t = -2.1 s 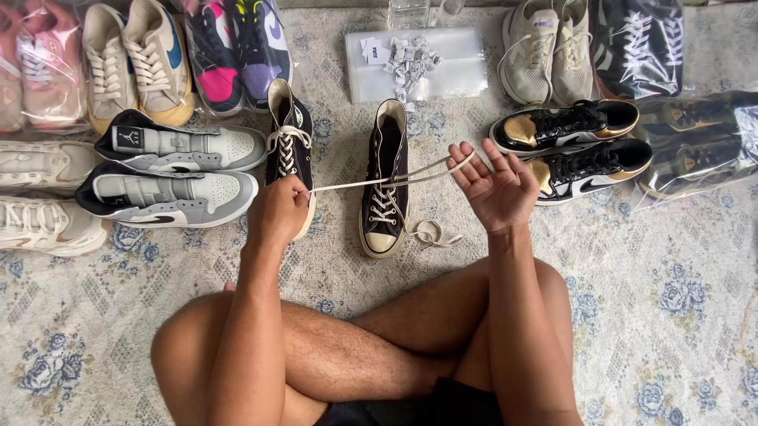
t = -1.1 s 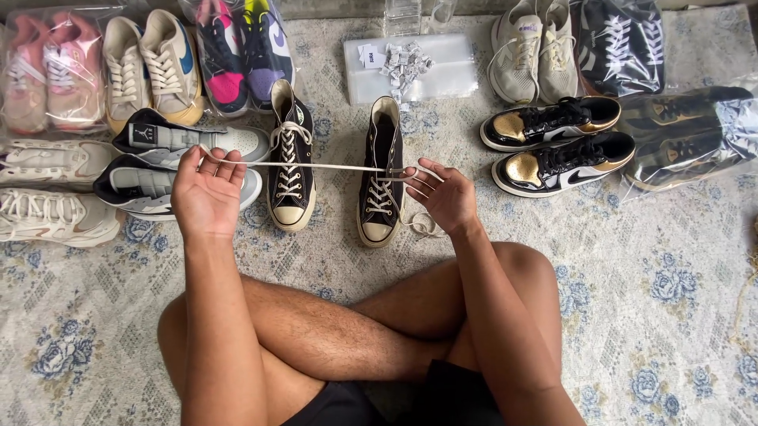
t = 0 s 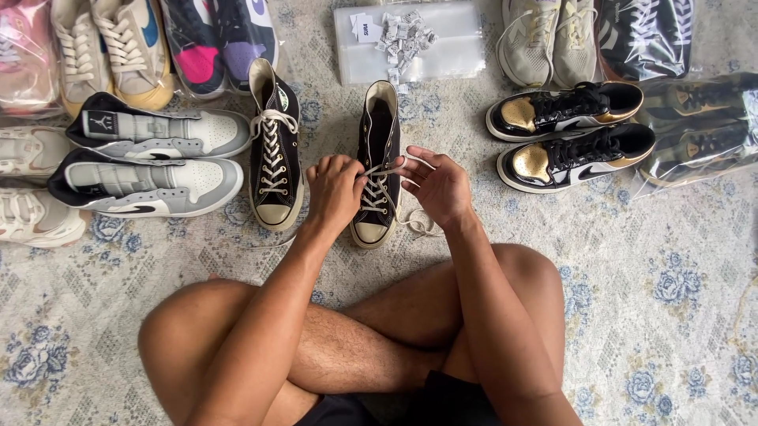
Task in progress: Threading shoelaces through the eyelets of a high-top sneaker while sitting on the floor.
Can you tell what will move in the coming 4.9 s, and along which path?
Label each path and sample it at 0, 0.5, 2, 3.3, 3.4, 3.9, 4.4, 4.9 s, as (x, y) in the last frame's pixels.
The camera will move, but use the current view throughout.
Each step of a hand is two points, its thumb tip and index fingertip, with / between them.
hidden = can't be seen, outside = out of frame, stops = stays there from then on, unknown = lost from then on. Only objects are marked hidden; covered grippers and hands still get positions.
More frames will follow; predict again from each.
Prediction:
left hand: (362, 179)/(360, 171) (338, 175)/(335, 174) (408, 240)/(408, 243) (250, 130)/(247, 113) (235, 135)/(231, 118) (266, 156)/(276, 154) (366, 184)/(361, 171) (369, 179)/(365, 183)
right hand: (430, 156)/(409, 147) (421, 152)/(404, 150) (495, 130)/(482, 140) (444, 189)/(446, 199) (446, 186)/(455, 191) (389, 179)/(395, 177) (396, 182)/(399, 179) (401, 181)/(403, 181)

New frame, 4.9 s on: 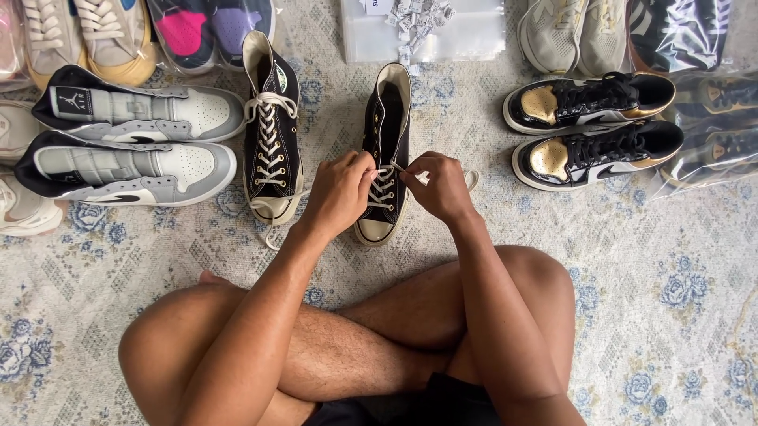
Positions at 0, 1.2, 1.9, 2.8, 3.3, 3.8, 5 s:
white shoelace: (384, 176) (382, 175) (383, 179) (388, 197) (379, 201) (378, 201) (398, 181)
left hand: (371, 174)/(367, 178) (366, 165)/(367, 168) (364, 170)/(367, 169) (342, 190)/(350, 185) (245, 164)/(245, 149) (257, 161)/(242, 156) (369, 176)/(360, 174)
right hand: (406, 177)/(408, 177) (401, 178)/(413, 162) (397, 203)/(398, 188) (425, 227)/(428, 217) (429, 230)/(439, 223) (432, 235)/(444, 230) (442, 238)/(445, 239)

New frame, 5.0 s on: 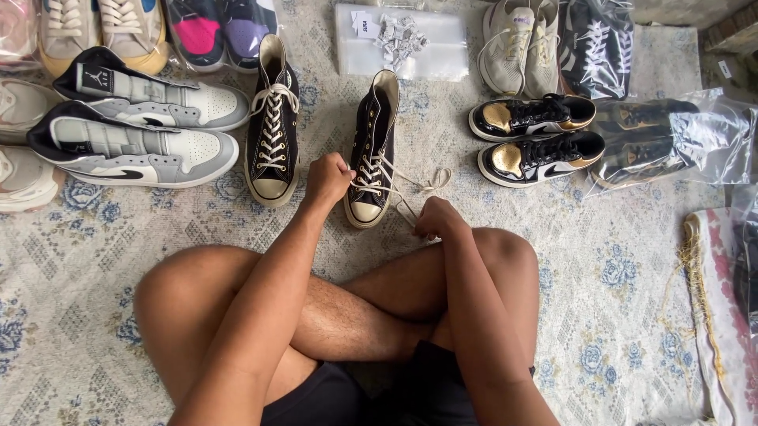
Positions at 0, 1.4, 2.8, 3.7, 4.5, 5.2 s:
white shoelace: (379, 181) (376, 185) (359, 159) (360, 161) (364, 161) (363, 144)
left hand: (353, 176)/(346, 174) (321, 118)/(319, 125) (347, 150)/(349, 153) (362, 153)/(354, 150) (349, 135)/(350, 136) (280, 76)/(273, 60)
right hand: (417, 232)/(420, 232) (412, 231)/(419, 218) (361, 165)/(359, 150) (363, 158)/(360, 155) (393, 156)/(393, 157) (398, 156)/(399, 158)

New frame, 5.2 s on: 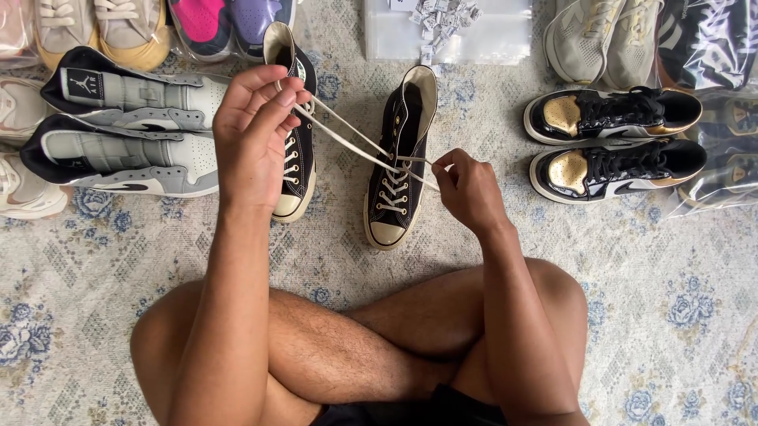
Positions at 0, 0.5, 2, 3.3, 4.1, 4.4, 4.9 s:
white shoelace: (396, 169) (402, 168) (400, 172) (399, 173) (407, 172) (412, 170) (419, 173)
left hand: (288, 99)/(279, 73) (317, 109)/(307, 77) (367, 150)/(368, 127) (384, 154)/(383, 152) (392, 158)/(391, 137) (395, 176)/(391, 138) (396, 173)/(392, 140)
right hand: (439, 171)/(440, 172) (491, 165)/(492, 168) (432, 188)/(438, 151) (420, 165)/(425, 168) (491, 188)/(483, 190) (503, 175)/(494, 183) (492, 207)/(488, 212)

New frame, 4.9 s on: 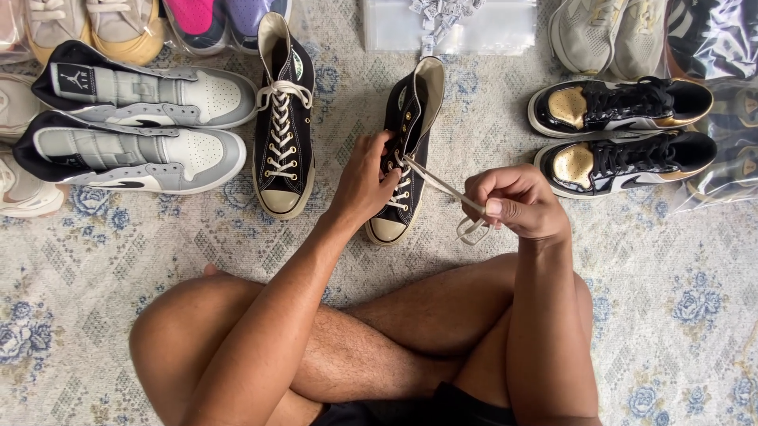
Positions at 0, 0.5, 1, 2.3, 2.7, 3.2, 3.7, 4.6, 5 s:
white shoelace: (415, 172) (397, 179) (394, 180) (391, 186) (393, 180) (398, 178) (393, 179) (396, 189) (406, 182)
left hand: (394, 171)/(390, 137) (391, 162)/(385, 178) (390, 154)/(373, 152) (379, 146)/(383, 119) (386, 144)/(375, 101) (393, 167)/(381, 119) (380, 173)/(380, 159) (376, 191)/(380, 190) (390, 206)/(390, 199)
right hand: (487, 207)/(484, 211) (339, 266)/(348, 264) (393, 165)/(409, 188) (412, 164)/(405, 149) (405, 184)/(402, 166) (402, 183)/(403, 171) (402, 176)/(423, 172) (411, 201)/(411, 201) (400, 216)/(403, 218)

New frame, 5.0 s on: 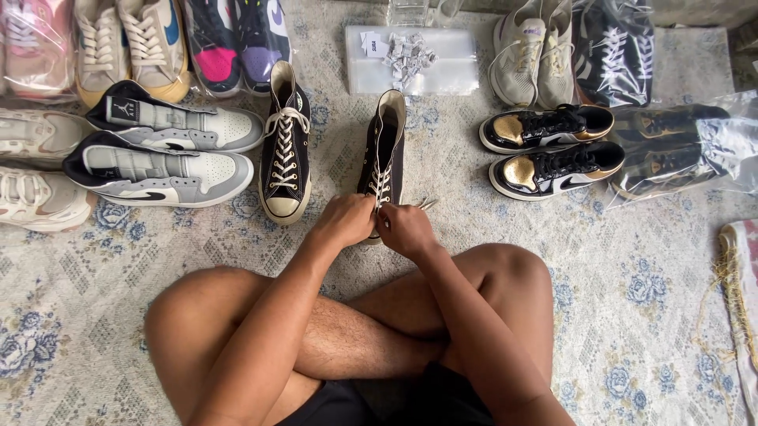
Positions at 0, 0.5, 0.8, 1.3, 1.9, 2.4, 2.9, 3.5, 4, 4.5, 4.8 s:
left hand: (369, 214)/(369, 211) (367, 233)/(371, 226) (375, 238)/(366, 238) (375, 242)/(365, 248) (368, 203)/(363, 212) (349, 187)/(345, 195) (352, 197)/(348, 205) (359, 185)/(352, 174) (375, 197)/(387, 192) stops
right hand: (378, 218)/(381, 221) (381, 233)/(387, 236) (383, 234)/(381, 246) (381, 227)/(380, 235) (371, 243)/(383, 248) (385, 232)/(392, 238) (455, 185)/(446, 202) (428, 195)/(423, 205) (414, 191)/(406, 206) (404, 207)/(408, 172) (383, 209)/(394, 165)

